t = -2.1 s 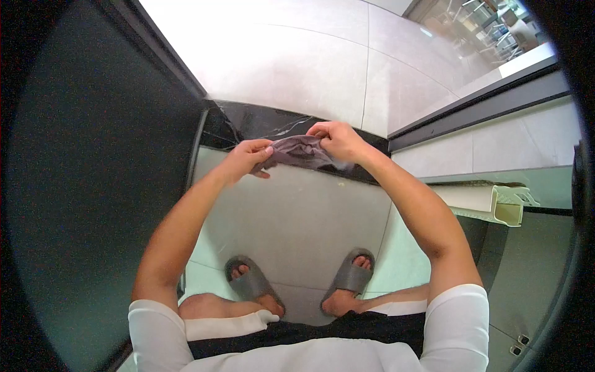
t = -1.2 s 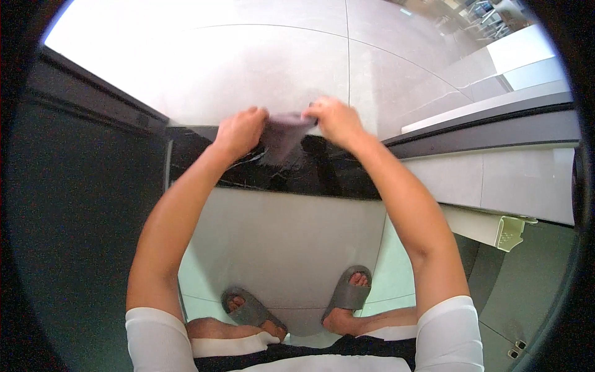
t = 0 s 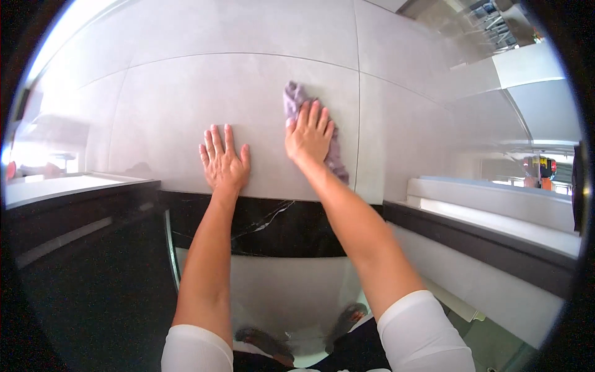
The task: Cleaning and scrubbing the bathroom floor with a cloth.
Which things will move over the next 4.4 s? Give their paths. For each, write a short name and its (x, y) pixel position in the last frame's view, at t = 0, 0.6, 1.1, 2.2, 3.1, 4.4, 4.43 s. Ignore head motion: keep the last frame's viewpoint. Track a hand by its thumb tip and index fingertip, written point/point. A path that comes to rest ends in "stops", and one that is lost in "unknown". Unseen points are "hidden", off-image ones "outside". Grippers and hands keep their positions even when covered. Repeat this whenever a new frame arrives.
purple cleaning cloth: (314, 130) (281, 98) (303, 90) (150, 122) (171, 100) (225, 118) (226, 117)
left hand: (243, 144)/(224, 124) (246, 151)/(227, 130) (216, 137)/(192, 123) (209, 149)/(198, 137) (157, 87)/(151, 75) (195, 129)/(211, 118) (193, 130)/(208, 118)
right hand: (292, 120)/(309, 102) (267, 97)/(279, 76) (291, 78)/(313, 66) (149, 126)/(141, 117) (186, 107)/(173, 92) (250, 142)/(241, 117) (249, 143)/(240, 118)

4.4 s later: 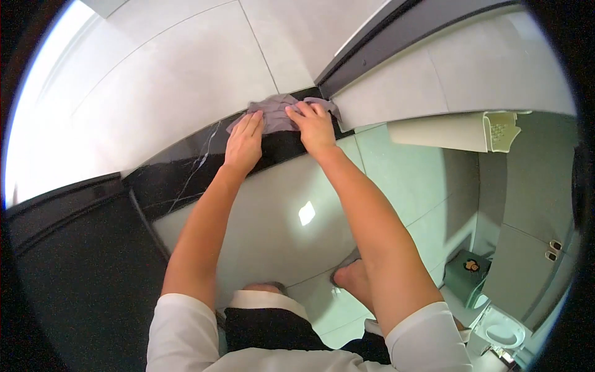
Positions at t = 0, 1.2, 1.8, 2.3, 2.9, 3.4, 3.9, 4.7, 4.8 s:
purple cleaning cloth: (277, 113) (307, 197) (304, 194) (322, 248) (264, 172) (221, 224) (215, 247) (189, 176) (186, 174)
left hand: (256, 134)/(264, 120) (291, 220)/(296, 201) (284, 216)/(293, 196) (300, 259)/(311, 245) (246, 183)/(246, 166) (206, 238)/(207, 222) (199, 261)/(206, 249) (172, 185)/(170, 169) (170, 185)/(167, 169)
right hand: (303, 122)/(288, 108) (326, 197)/(315, 194) (323, 193)/(311, 191) (338, 247)/(330, 244) (286, 183)/(281, 173) (246, 224)/(233, 215) (241, 246)/(228, 240) (211, 181)/(201, 173) (206, 178)/(196, 170)

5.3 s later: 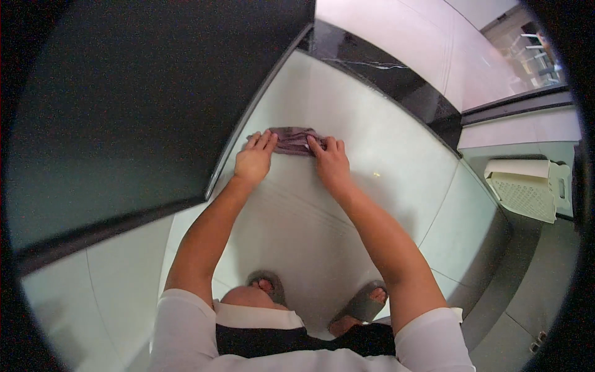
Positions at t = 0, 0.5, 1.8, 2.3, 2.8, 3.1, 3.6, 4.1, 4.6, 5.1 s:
purple cleaning cloth: (292, 140) (279, 175) (238, 129) (199, 180) (216, 159) (235, 202) (328, 133) (323, 152) (331, 138) (407, 153)
left hand: (265, 152)/(274, 135) (272, 191)/(267, 175) (221, 202)/(215, 177) (202, 219)/(198, 199) (200, 224)/(201, 210) (226, 207)/(213, 171) (294, 147)/(298, 130) (307, 158)/(319, 142) (311, 146)/(327, 131) (389, 154)/(406, 150)
right hand: (319, 155)/(309, 137) (289, 162)/(286, 155) (240, 130)/(237, 117) (207, 185)/(198, 182) (216, 170)/(208, 163) (224, 186)/(212, 169) (355, 132)/(341, 122) (335, 164)/(328, 147) (341, 154)/(334, 139) (411, 178)/(412, 163)

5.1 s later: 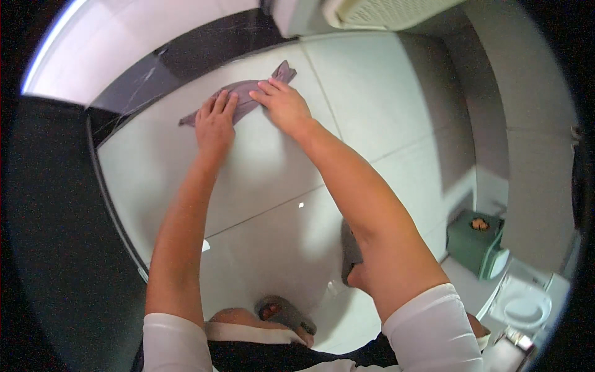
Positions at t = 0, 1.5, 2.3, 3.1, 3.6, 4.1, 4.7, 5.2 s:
purple cleaning cloth: (242, 98) (360, 171) (347, 73) (397, 139) (390, 165) (392, 217) (417, 137) (422, 189)
left hand: (227, 119)/(237, 98) (353, 202)/(350, 178) (358, 101)/(342, 76) (391, 169)/(395, 146) (380, 191)/(386, 170) (372, 244)/(386, 223) (409, 164)/(415, 142) (407, 212)/(419, 194)
right hand: (271, 110)/(257, 99) (367, 191)/(372, 166) (357, 80)/(353, 64) (402, 152)/(407, 135) (396, 177)/(400, 163) (396, 235)/(404, 217) (421, 151)/(425, 135) (421, 205)/(431, 191)

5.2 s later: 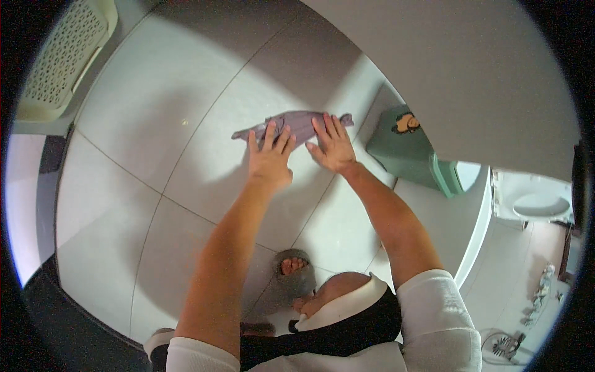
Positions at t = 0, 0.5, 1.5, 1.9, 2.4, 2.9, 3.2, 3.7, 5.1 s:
purple cleaning cloth: (294, 127) (297, 189) (313, 249) (293, 178) (190, 202) (222, 252) (188, 248) (224, 314) (255, 343)
left hand: (286, 170)/(291, 137) (286, 223)/(299, 196) (294, 276)/(309, 254) (270, 206)/(287, 183) (197, 236)/(191, 208) (246, 274)/(231, 253) (212, 269)/(197, 250) (248, 322)/(231, 314) (277, 341)/(260, 343)
right hand: (308, 146)/(315, 118) (311, 210)/(318, 186) (321, 264)/(327, 248) (313, 195)/(309, 178) (224, 196)/(204, 187) (252, 244)/(233, 237) (217, 239)/(198, 229) (243, 300)/(226, 301) (259, 333)/(248, 339)

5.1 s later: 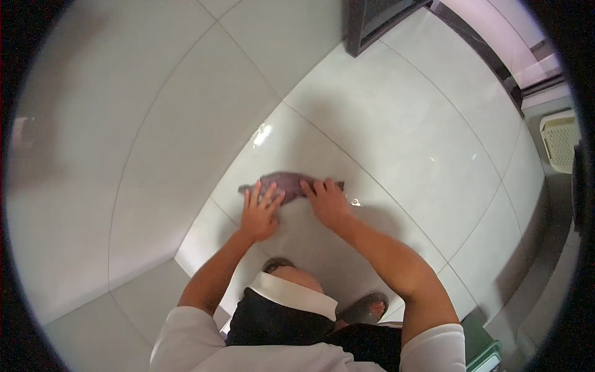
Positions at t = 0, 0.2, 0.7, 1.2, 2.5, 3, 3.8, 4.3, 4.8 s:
purple cleaning cloth: (288, 187) (293, 216) (354, 152) (383, 213) (461, 202) (473, 226) (420, 297) (423, 289) (356, 329)
left hand: (274, 217)/(283, 193) (279, 245)/(289, 223) (332, 178)/(347, 156) (348, 219)/(371, 215) (475, 184)/(479, 184) (476, 208)/(479, 213) (426, 280)/(419, 299) (434, 265)/(424, 284) (374, 319)/(353, 332)
right hand: (316, 200)/(305, 181) (325, 222)/(313, 211) (381, 170)/(377, 166) (402, 235)/(401, 227) (450, 227)/(450, 222) (466, 252)/(471, 249) (422, 278)/(418, 292) (431, 271)/(424, 284) (365, 312)/(358, 322)

